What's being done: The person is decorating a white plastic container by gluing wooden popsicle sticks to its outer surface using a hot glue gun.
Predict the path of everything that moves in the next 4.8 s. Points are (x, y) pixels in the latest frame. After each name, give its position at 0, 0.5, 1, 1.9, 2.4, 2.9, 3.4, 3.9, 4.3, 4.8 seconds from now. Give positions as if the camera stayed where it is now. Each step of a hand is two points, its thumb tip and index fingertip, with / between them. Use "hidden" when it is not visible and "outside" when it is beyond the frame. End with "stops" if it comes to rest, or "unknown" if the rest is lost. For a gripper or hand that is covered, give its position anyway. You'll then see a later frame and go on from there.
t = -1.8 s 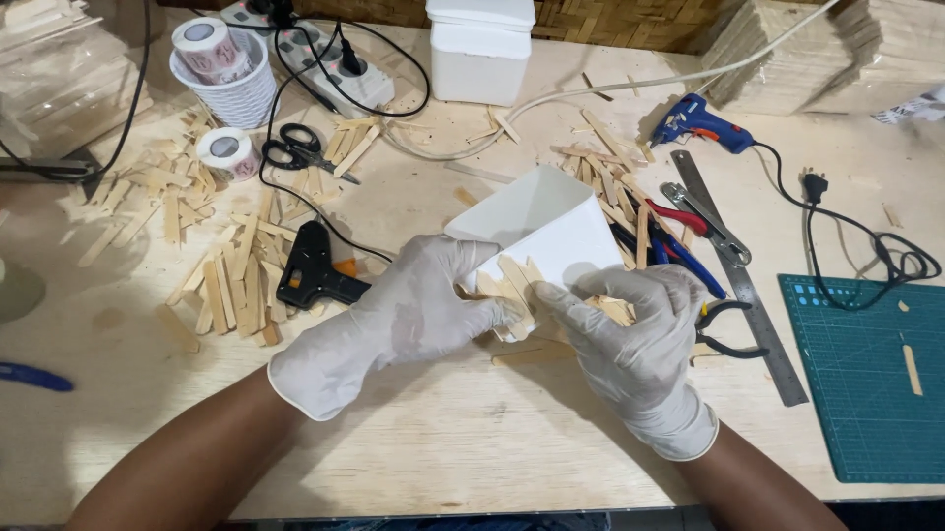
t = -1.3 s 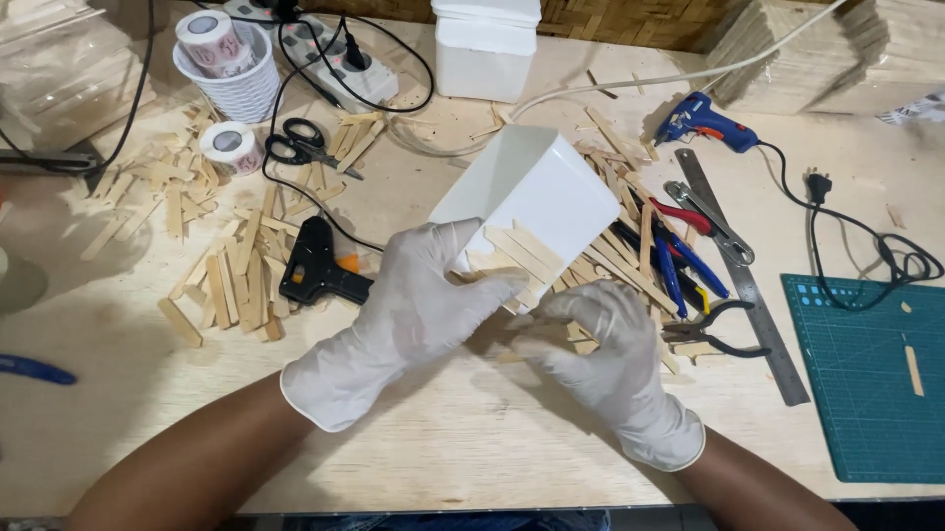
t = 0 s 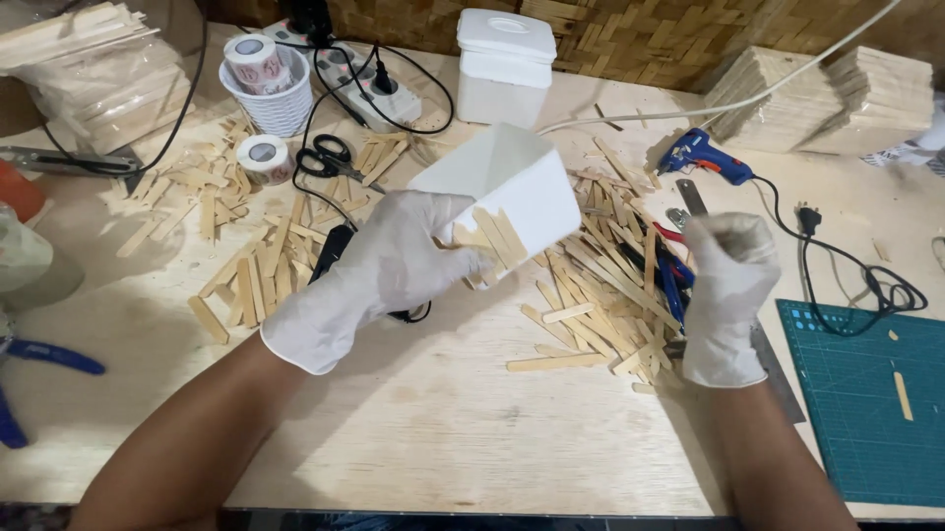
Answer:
open white plastic container with popsicle sticks glued on: (496, 202) (530, 264) (527, 269) (511, 257) (453, 175) (513, 251) (484, 165) (505, 211) (480, 184) (481, 191)
left hand: (483, 265)/(500, 224) (480, 327)/(477, 305) (492, 326)/(505, 292) (491, 319)/(503, 294) (451, 258)/(445, 211) (492, 306)/(479, 290) (465, 232)/(467, 191) (493, 261)/(500, 230) (477, 232)/(475, 204) (472, 252)/(472, 220)
right hand: (694, 224)/(713, 239) (546, 331)/(615, 230) (532, 346)/(589, 247) (533, 332)/(580, 251) (528, 342)/(523, 301) (573, 292)/(574, 287) (510, 304)/(509, 240) (560, 258)/(560, 221) (545, 246)/(547, 226) (581, 221)/(582, 216)

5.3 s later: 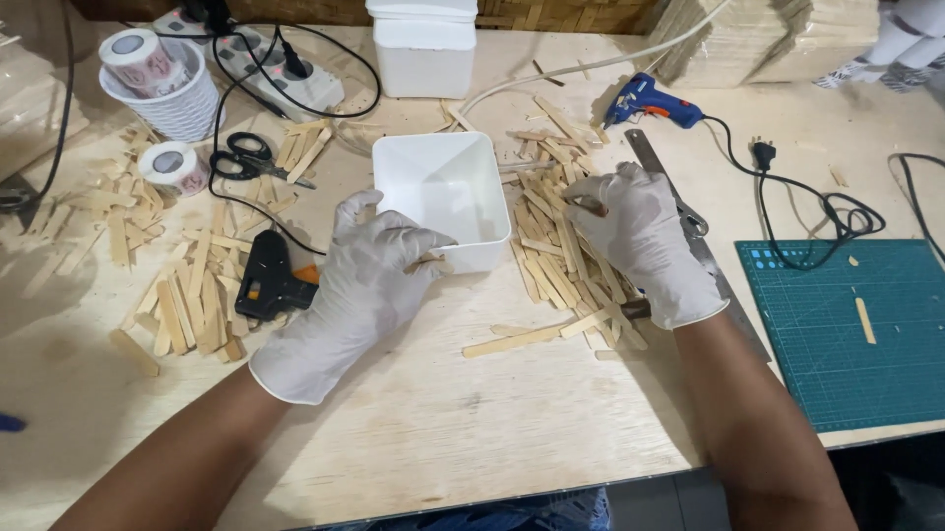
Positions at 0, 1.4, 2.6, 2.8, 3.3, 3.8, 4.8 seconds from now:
left hand: (434, 267)/(439, 240) (297, 177)/(264, 240) (307, 210)/(220, 274) (343, 229)/(246, 291) (353, 150)/(312, 146) (473, 288)/(484, 234) (435, 210)/(425, 202)
right hand: (571, 214)/(575, 195) (497, 252)/(503, 238) (427, 251)/(420, 244) (428, 256)/(434, 260) (439, 287)/(452, 290) (450, 250)/(467, 236) (492, 225)/(482, 175)

